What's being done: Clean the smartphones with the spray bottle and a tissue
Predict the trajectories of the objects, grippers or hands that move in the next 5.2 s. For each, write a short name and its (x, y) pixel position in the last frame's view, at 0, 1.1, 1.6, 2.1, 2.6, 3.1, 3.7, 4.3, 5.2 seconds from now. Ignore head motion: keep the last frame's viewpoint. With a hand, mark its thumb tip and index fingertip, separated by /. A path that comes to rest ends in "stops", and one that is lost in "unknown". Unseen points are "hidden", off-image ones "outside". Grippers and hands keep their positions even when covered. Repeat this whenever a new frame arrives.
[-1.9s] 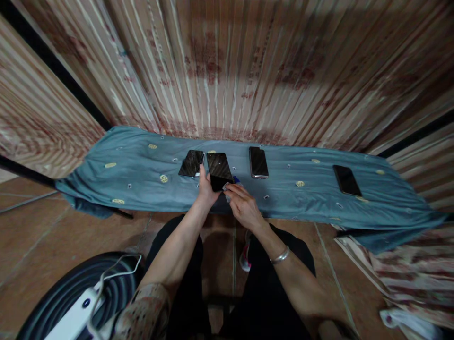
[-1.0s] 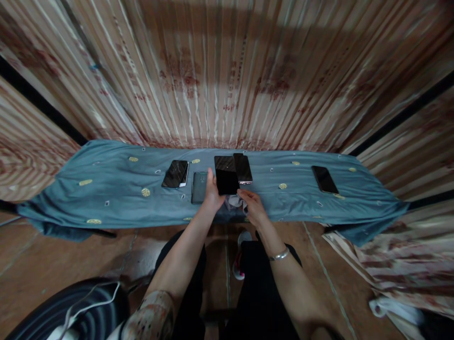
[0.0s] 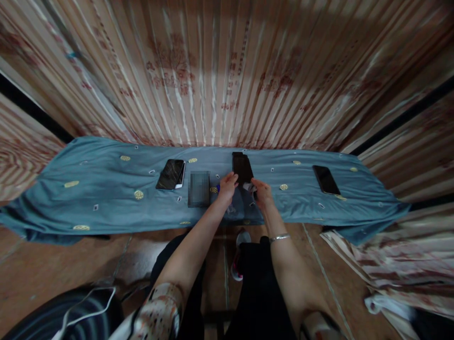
large black smartphone: (243, 169) (201, 186) (197, 192) (198, 191) (198, 190) (198, 190) (197, 189) (195, 189) (187, 180)
white tissue: (248, 187) (211, 210) (206, 213) (206, 212) (207, 210) (206, 212) (205, 211) (207, 210) (209, 185)
left hand: (238, 174)/(235, 174) (194, 189)/(191, 189) (191, 193)/(187, 194) (192, 193)/(189, 193) (192, 192)/(191, 192) (191, 193)/(190, 190) (192, 188)/(189, 191) (190, 189)/(185, 191) (181, 181)/(178, 179)
right hand: (250, 178)/(250, 180) (209, 199)/(212, 207) (203, 202)/(204, 207) (203, 202)/(205, 207) (204, 199)/(205, 207) (203, 200)/(206, 209) (201, 200)/(204, 208) (203, 200)/(206, 209) (207, 190)/(207, 180)

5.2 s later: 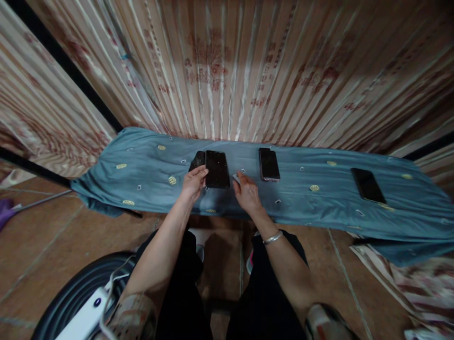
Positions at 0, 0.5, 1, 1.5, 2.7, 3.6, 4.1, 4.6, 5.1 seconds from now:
large black smartphone: (217, 169) (230, 176) (234, 177) (230, 185) (235, 176) (227, 167) (233, 171) stops
left hand: (212, 169)/(209, 167) (223, 177)/(221, 171) (229, 181)/(224, 174) (223, 167)/(221, 171) (231, 181)/(227, 180) (225, 173)/(217, 178) (229, 175)/(226, 176) (234, 189)/(231, 170) (232, 179)/(229, 169)
right hand: (234, 181)/(235, 172) (239, 170)/(237, 175) (240, 171)/(245, 181) unknown

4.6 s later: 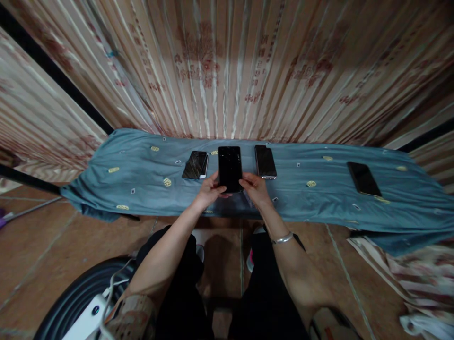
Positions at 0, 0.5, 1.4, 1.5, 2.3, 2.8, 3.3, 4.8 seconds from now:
large black smartphone: (230, 169) (229, 169) (230, 172) (231, 173) (259, 162) (265, 157) (265, 157) (267, 161)
left hand: (230, 189)/(226, 170) (227, 179)/(224, 169) (228, 176)/(225, 170) (231, 175)/(227, 169) (254, 172)/(253, 163) (265, 173)/(261, 165) (265, 170)/(262, 161) (235, 171)/(231, 163)
right hand: (237, 180)/(236, 176) (237, 180)/(236, 176) (225, 191)/(240, 167) (223, 193)/(240, 167) (253, 176)/(269, 162) (259, 170)/(274, 159) (259, 169)/(274, 159) (253, 168)/(254, 163)

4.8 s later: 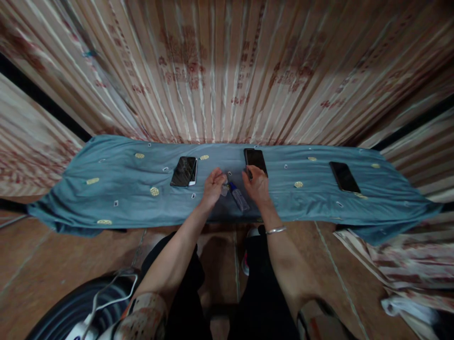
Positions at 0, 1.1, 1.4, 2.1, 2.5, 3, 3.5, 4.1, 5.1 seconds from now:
white tissue: (223, 187) (215, 185) (215, 188) (207, 189) (203, 185) (209, 193) (208, 191) (208, 188) (208, 184)
clear spray bottle with blue cap: (238, 196) (235, 190) (231, 193) (228, 191) (215, 190) (221, 200) (228, 200) (230, 200) (218, 190)
left hand: (225, 177)/(221, 169) (213, 177)/(212, 179) (214, 177)/(218, 180) (208, 187)/(207, 181) (209, 186)/(208, 182) (210, 181)/(214, 183) unknown
right hand: (243, 173)/(244, 167) (225, 181)/(226, 179) (220, 184)/(222, 180) (220, 181)/(222, 176) (213, 187)/(212, 178) (213, 182)/(216, 177) (221, 179)/(222, 176) (223, 179)/(223, 179) (220, 186)/(216, 177)

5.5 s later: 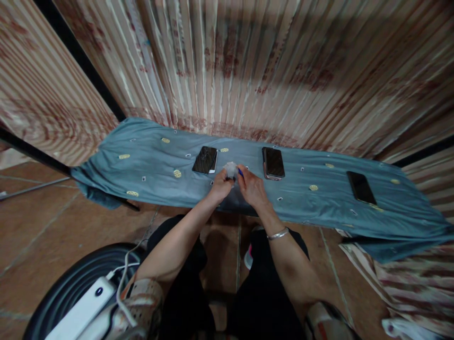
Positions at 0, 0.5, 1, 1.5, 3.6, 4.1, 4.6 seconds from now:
white tissue: (231, 171) (230, 172) (230, 175) (232, 176) (241, 172) (256, 163) (250, 175)
clear spray bottle with blue cap: (240, 175) (248, 173) (246, 172) hidden hidden (252, 183) (252, 183)
black smartphone with cracked screen: (205, 160) (205, 160) (205, 160) (205, 160) (214, 153) (243, 164) (241, 168)
left hand: (234, 182)/(237, 173) (233, 181)/(234, 171) (233, 177)/(231, 170) (233, 179)/(233, 171) (210, 164)/(199, 153) (230, 176)/(224, 168) (233, 186)/(226, 161)
right hand: (239, 175)/(236, 167) (243, 174)/(247, 162) (243, 173)/(244, 168) (237, 168)/(233, 170) (246, 163)/(243, 166) (262, 157)/(255, 160) (252, 160)/(252, 167)

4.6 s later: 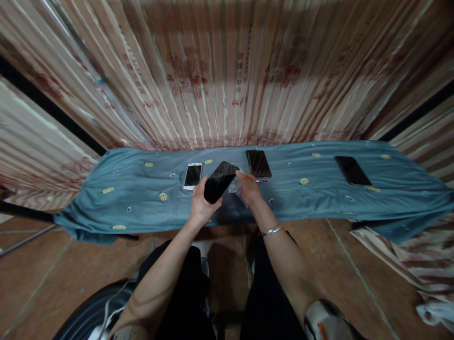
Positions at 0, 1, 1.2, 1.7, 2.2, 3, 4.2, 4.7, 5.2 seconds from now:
white tissue: (236, 184) (237, 186) (238, 176) (228, 167) (224, 167) (227, 166) (205, 189) (201, 196) (214, 184)
black smartphone with cracked screen: (221, 181) (218, 186) (219, 187) (221, 191) (222, 196) (222, 194) (215, 177) (205, 175) (217, 176)
left hand: (220, 199)/(208, 176) (205, 186)/(228, 189) (206, 186)/(228, 190) (213, 190)/(228, 191) (215, 190)/(229, 194) (215, 190)/(229, 191) (203, 187)/(217, 185) (193, 180)/(215, 183) (208, 184)/(219, 184)
right hand: (234, 169)/(236, 176) (231, 171)/(232, 176) (240, 166)/(238, 175) (228, 173)/(226, 163) (226, 175)/(224, 162) (231, 175)/(226, 166) (213, 201)/(200, 192) (210, 205)/(195, 198) (222, 195)/(211, 185)

